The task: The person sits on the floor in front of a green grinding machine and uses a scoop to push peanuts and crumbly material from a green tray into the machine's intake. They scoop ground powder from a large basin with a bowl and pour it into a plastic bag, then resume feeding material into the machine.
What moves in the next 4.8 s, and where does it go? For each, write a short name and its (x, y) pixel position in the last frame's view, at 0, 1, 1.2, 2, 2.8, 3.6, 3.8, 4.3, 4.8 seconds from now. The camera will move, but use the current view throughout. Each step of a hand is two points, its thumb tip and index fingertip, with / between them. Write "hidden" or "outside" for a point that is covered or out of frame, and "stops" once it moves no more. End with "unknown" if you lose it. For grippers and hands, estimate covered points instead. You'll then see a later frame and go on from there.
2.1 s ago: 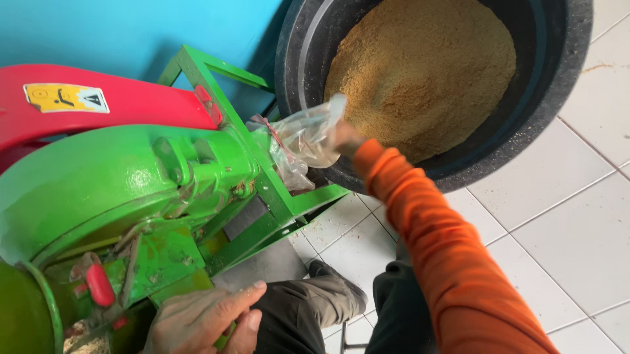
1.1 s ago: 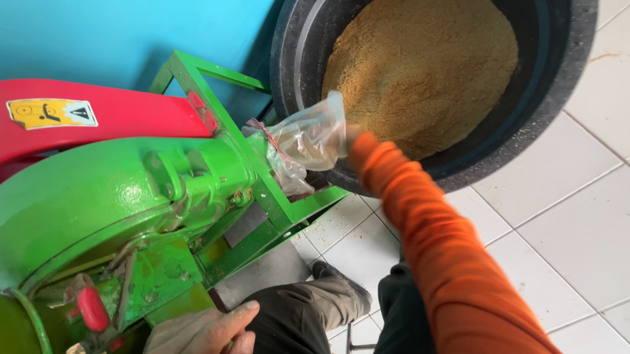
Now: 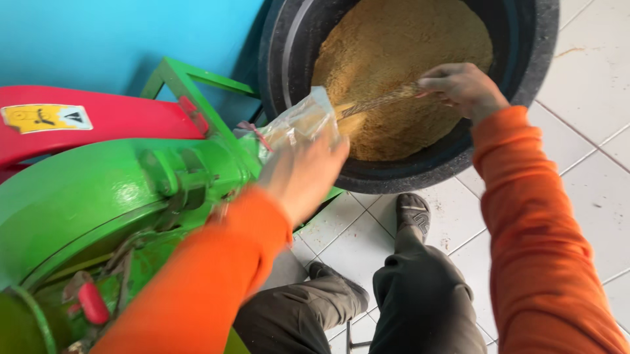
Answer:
wooden spatula: (379, 99) (397, 130) (368, 154) (430, 82) (396, 172) (392, 137) (387, 130) (340, 127) hidden
clear plastic bag: (300, 123) (310, 140) (315, 136) (301, 116) (306, 126) (309, 123) (302, 133) stops
left hand: (321, 161)/(337, 140) (315, 128)/(322, 105) (311, 130)/(314, 108) (335, 131)/(356, 105) (320, 126)/(336, 119) (324, 140)/(340, 124) (336, 177)/(344, 132) (283, 320)/(273, 297) (283, 240)/(272, 243)
right hand: (396, 76)/(395, 76) (423, 112)/(422, 109) (376, 160)/(376, 152) (439, 103)/(444, 91) (413, 182)/(404, 165) (409, 155)/(412, 145) (421, 144)/(429, 136) (356, 109)/(354, 106) (255, 121)/(249, 117)

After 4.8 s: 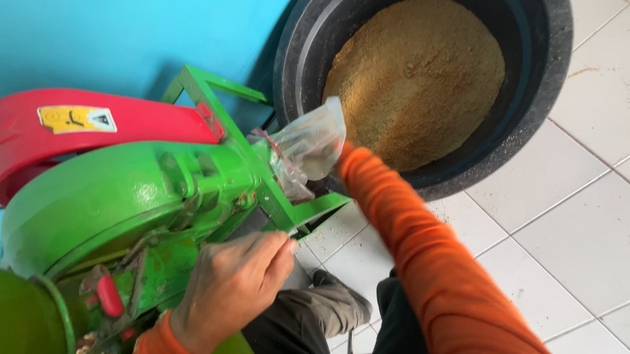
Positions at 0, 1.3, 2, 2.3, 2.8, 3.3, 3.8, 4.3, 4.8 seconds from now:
wooden spatula: hidden (411, 160) (386, 168) (439, 183) (476, 275) outside outside outside outside
left hand: (293, 246)/(282, 249) (286, 230)/(275, 236) (278, 214)/(269, 218) (274, 207)/(263, 213) outside outside outside outside outside
right hand: (269, 129)/(263, 125) (448, 157)/(448, 152) (417, 182)/(413, 165) (459, 198)/(458, 176) outside outside outside outside outside

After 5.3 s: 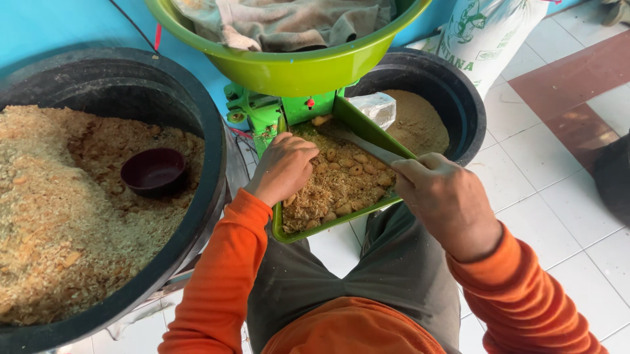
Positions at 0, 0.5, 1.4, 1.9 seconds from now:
wooden spatula: (374, 150) (370, 150) (354, 166) (346, 160)
left hand: (306, 160)/(315, 152) (306, 162)/(313, 157) (300, 160)/(298, 161) (300, 161)/(296, 164)
right hand: (395, 174)/(395, 160) (388, 176)/(389, 163) (379, 191)/(374, 180) (372, 187)/(376, 185)

